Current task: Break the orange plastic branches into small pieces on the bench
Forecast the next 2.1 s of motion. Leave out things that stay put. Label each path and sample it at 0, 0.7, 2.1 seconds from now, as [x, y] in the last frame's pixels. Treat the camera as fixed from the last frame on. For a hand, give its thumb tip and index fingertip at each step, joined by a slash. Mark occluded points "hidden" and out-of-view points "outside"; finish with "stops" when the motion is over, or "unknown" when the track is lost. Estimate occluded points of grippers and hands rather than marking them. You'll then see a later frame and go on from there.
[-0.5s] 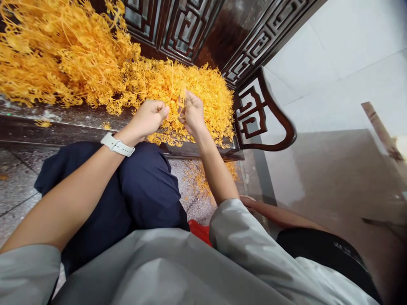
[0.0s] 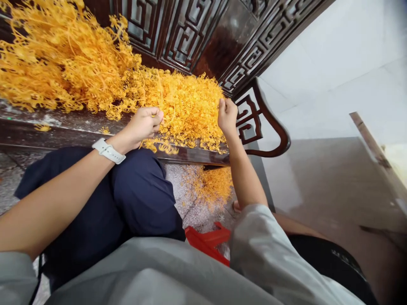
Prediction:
orange plastic branch: [159, 106] [166, 119] [201, 29]
left hand: [162, 119]/[155, 123] [166, 130]/[161, 129] [203, 60]/[203, 43]
right hand: [222, 96]/[219, 105] [174, 86]/[170, 107] [209, 96]/[210, 91]

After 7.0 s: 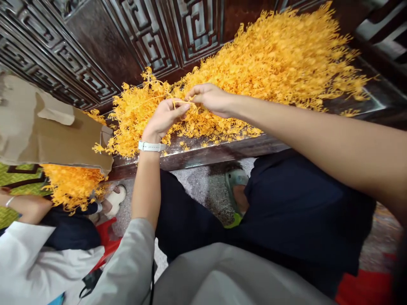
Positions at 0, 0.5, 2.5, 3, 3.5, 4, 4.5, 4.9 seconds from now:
orange plastic branch: [179, 102] [178, 92] [186, 104] [166, 108] [174, 116] [180, 108] [159, 114] [164, 108]
left hand: [191, 104]/[185, 109] [166, 80]/[163, 99] [197, 101]/[186, 120] [170, 104]/[169, 117] [170, 95]/[179, 119] [163, 99]/[170, 124] [143, 105]/[149, 123] [153, 104]/[155, 125]
right hand: [186, 103]/[191, 100] [181, 78]/[192, 84] [181, 102]/[205, 114] [180, 36]/[214, 57] [171, 103]/[180, 110] [172, 75]/[180, 102] [199, 51]/[209, 67] [154, 82]/[175, 95]

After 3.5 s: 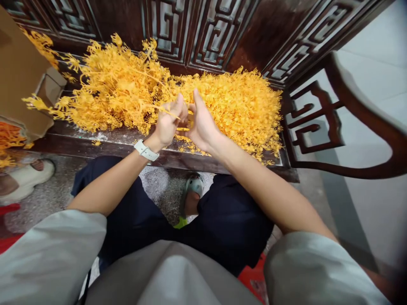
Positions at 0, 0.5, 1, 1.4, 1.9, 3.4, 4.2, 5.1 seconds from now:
orange plastic branch: [173, 110] [182, 106] [156, 99] [165, 96] [196, 135] hidden hidden hidden
orange plastic branch: hidden hidden hidden hidden hidden hidden [198, 113] [201, 123]
left hand: [181, 87]/[178, 116] [169, 87]/[168, 116] [142, 78]/[142, 103] [153, 83]/[148, 108] [213, 158]/[182, 155] [168, 120]/[164, 124] unknown
right hand: [177, 95]/[179, 106] [190, 69]/[182, 99] [219, 64]/[217, 83] [169, 62]/[181, 89] [210, 45]/[201, 70] [292, 174]/[298, 170] [216, 100]/[206, 101] [216, 119]/[213, 135]

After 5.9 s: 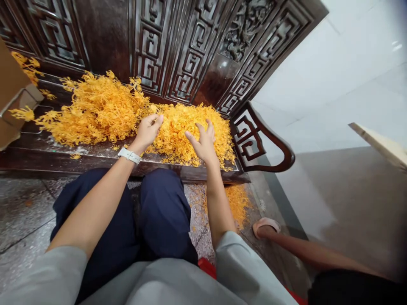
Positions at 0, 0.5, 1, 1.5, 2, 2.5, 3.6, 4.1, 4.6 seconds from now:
orange plastic branch: [159, 120] [181, 135] [148, 129] [177, 136] [176, 135] [160, 116] [174, 146] [172, 136] [171, 125]
left hand: [168, 114]/[158, 128] [179, 128]/[171, 138] [152, 111]/[148, 121] [179, 127]/[176, 131] [176, 133]/[173, 137] [163, 116]/[162, 124] [179, 139]/[175, 137] [171, 130]/[167, 130] [179, 125]/[172, 133]
right hand: [187, 131]/[195, 126] [197, 120]/[190, 131] [206, 152]/[196, 163] [192, 125]/[189, 125] [184, 134]/[184, 144] [216, 132]/[205, 134] [176, 147]/[176, 162] [167, 163]/[163, 185] unknown

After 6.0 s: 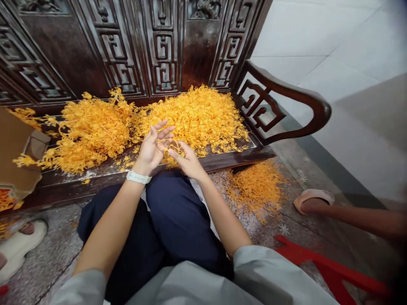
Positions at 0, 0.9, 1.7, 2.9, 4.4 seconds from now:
orange plastic branch: [168, 144] [154, 149] [132, 131] [149, 124] [157, 145]
left hand: [154, 120]/[165, 123] [146, 128]/[141, 131] [127, 125]/[121, 128] [155, 124]/[152, 133] [153, 125]/[152, 130]
right hand: [171, 148]/[173, 144] [163, 169]/[165, 175] [208, 121]/[199, 123] [169, 135]/[162, 140] [161, 143]/[159, 148]

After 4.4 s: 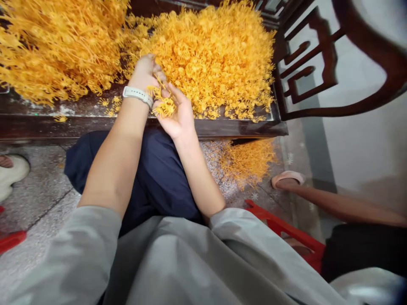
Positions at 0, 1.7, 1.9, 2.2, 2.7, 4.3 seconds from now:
orange plastic branch: [159, 85] hidden hidden [259, 71] [174, 36] [150, 64]
right hand: [168, 80]/[164, 88] [266, 137]/[247, 142] [280, 98]/[252, 116] [289, 63]/[262, 94] [227, 80]/[226, 80] [168, 63]/[168, 69]

